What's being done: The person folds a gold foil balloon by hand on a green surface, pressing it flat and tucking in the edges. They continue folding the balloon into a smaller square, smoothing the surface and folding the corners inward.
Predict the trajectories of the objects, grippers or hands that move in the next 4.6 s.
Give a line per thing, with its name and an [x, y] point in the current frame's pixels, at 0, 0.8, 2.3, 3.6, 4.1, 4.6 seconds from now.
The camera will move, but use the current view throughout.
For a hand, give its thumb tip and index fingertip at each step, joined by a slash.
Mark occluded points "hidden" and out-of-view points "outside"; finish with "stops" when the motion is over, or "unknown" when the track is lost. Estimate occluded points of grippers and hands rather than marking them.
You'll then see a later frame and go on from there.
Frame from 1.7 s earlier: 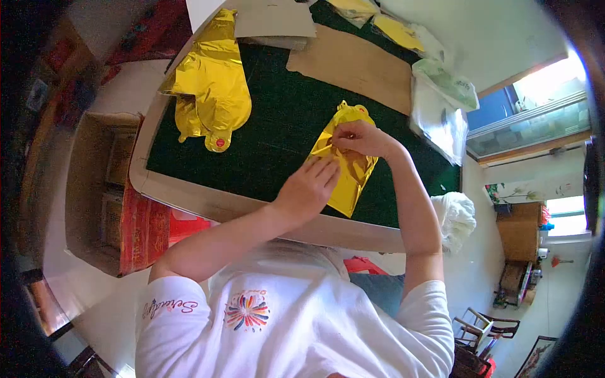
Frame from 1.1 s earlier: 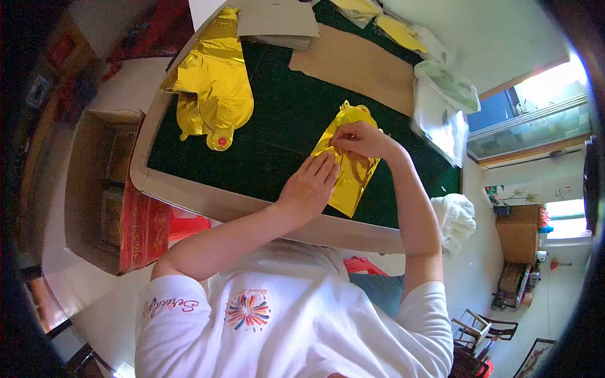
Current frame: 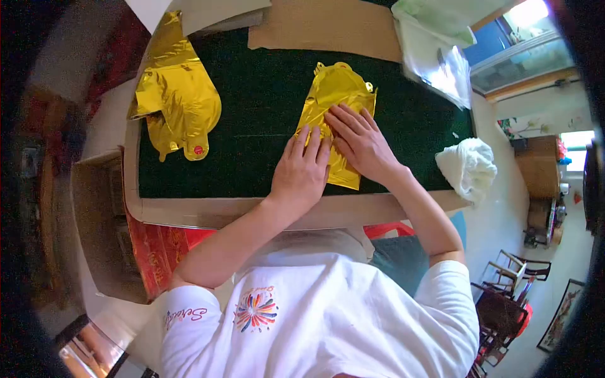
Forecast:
folded gold foil balloon: [336, 125] [335, 114] [327, 112] stops
left hand: [325, 167]/[327, 139] [310, 128]/[314, 112] [313, 117]/[296, 112] [306, 112]/[300, 107] [301, 126]/[292, 127] [308, 127]/[298, 128]
right hand: [339, 139]/[330, 114] [336, 123]/[321, 102] [332, 132]/[321, 108] [332, 133]/[315, 115] [332, 132]/[316, 115] [336, 130]/[322, 110]

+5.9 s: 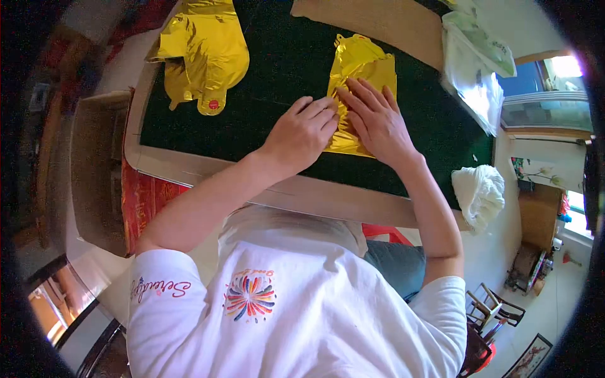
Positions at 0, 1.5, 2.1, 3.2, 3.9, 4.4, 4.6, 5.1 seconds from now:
left hand: [326, 132]/[334, 117] [323, 122]/[315, 106] [324, 110]/[318, 96] [329, 97]/[324, 101] [317, 109]/[317, 105] [320, 107]/[327, 104] [316, 108]/[327, 104] [320, 101]/[335, 96]

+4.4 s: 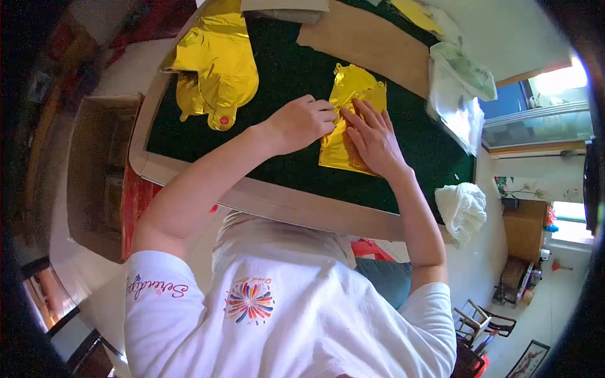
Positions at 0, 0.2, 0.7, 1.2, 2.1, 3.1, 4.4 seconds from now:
left hand: [320, 130]/[326, 128] [316, 131]/[326, 128] [321, 125]/[334, 121] [324, 122]/[331, 113] [322, 117]/[326, 115] [317, 115]/[325, 111] [330, 118]/[332, 117]

